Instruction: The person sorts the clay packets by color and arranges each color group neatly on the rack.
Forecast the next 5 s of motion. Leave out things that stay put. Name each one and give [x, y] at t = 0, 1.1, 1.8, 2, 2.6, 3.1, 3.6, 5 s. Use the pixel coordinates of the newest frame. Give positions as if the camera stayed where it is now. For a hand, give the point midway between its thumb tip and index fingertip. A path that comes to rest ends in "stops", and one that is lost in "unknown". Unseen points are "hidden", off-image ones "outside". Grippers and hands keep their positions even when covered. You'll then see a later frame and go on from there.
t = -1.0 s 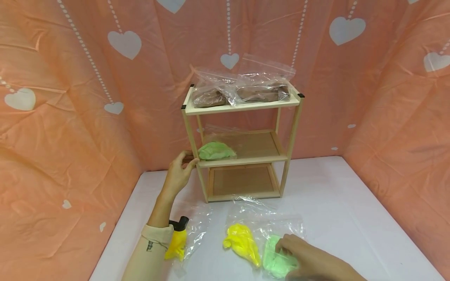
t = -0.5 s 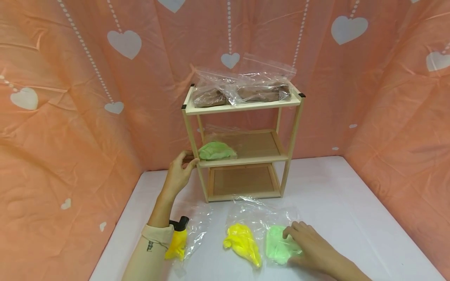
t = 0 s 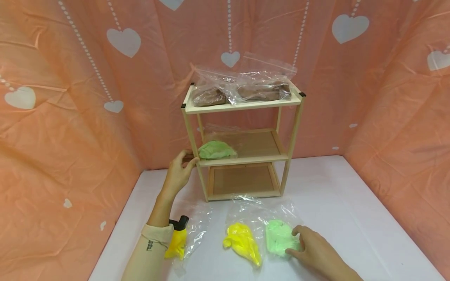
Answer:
green clay packet: [281, 237] [288, 227] [289, 227] [288, 228] [281, 229] [273, 212] [263, 195] [259, 167]
right hand: [286, 245] [298, 230] [299, 232] [299, 232] [292, 234] [285, 222] [275, 208] [272, 177]

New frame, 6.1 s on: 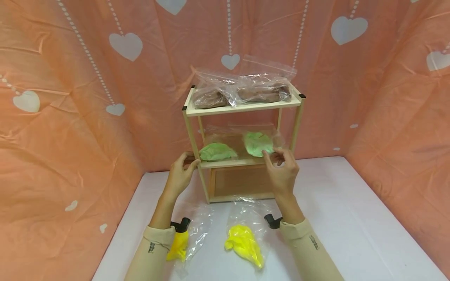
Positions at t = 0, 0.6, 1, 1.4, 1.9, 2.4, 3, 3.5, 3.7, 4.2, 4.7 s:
right hand: [266, 151] [262, 153] [261, 153] [260, 153] [259, 165] [244, 204] [248, 244] [254, 256] [255, 257] stops

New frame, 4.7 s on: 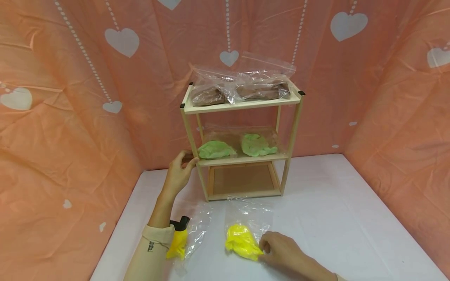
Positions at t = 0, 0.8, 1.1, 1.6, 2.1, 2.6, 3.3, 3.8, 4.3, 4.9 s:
yellow clay packet: [243, 242] [243, 242] [244, 239] [241, 227] [237, 210] [229, 197] [222, 188] stops
right hand: [257, 257] [259, 253] [260, 249] [257, 235] [251, 217] [242, 203] [232, 193] [230, 188] stops

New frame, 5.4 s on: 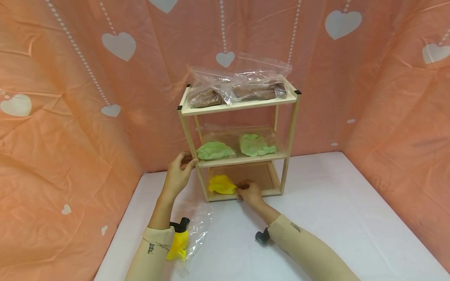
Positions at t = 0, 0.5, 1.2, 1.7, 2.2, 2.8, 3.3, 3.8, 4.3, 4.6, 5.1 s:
left hand: [194, 158] [193, 162] [184, 187] [177, 203] [172, 218] [167, 234] [166, 242] [165, 245] [166, 243] [167, 243] [173, 241]
right hand: [233, 189] [234, 190] [244, 188] [256, 180] [270, 166] [287, 149] [291, 141] [285, 141] stops

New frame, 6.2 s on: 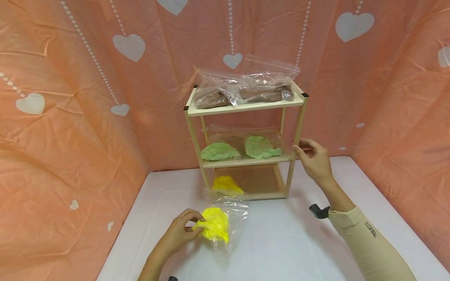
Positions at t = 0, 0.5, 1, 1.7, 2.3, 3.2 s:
yellow clay packet: [214, 224] [225, 209] [241, 205] [252, 188] [257, 182] [261, 184]
left hand: [202, 226] [212, 214] [227, 207] [240, 193] [244, 185] [249, 185]

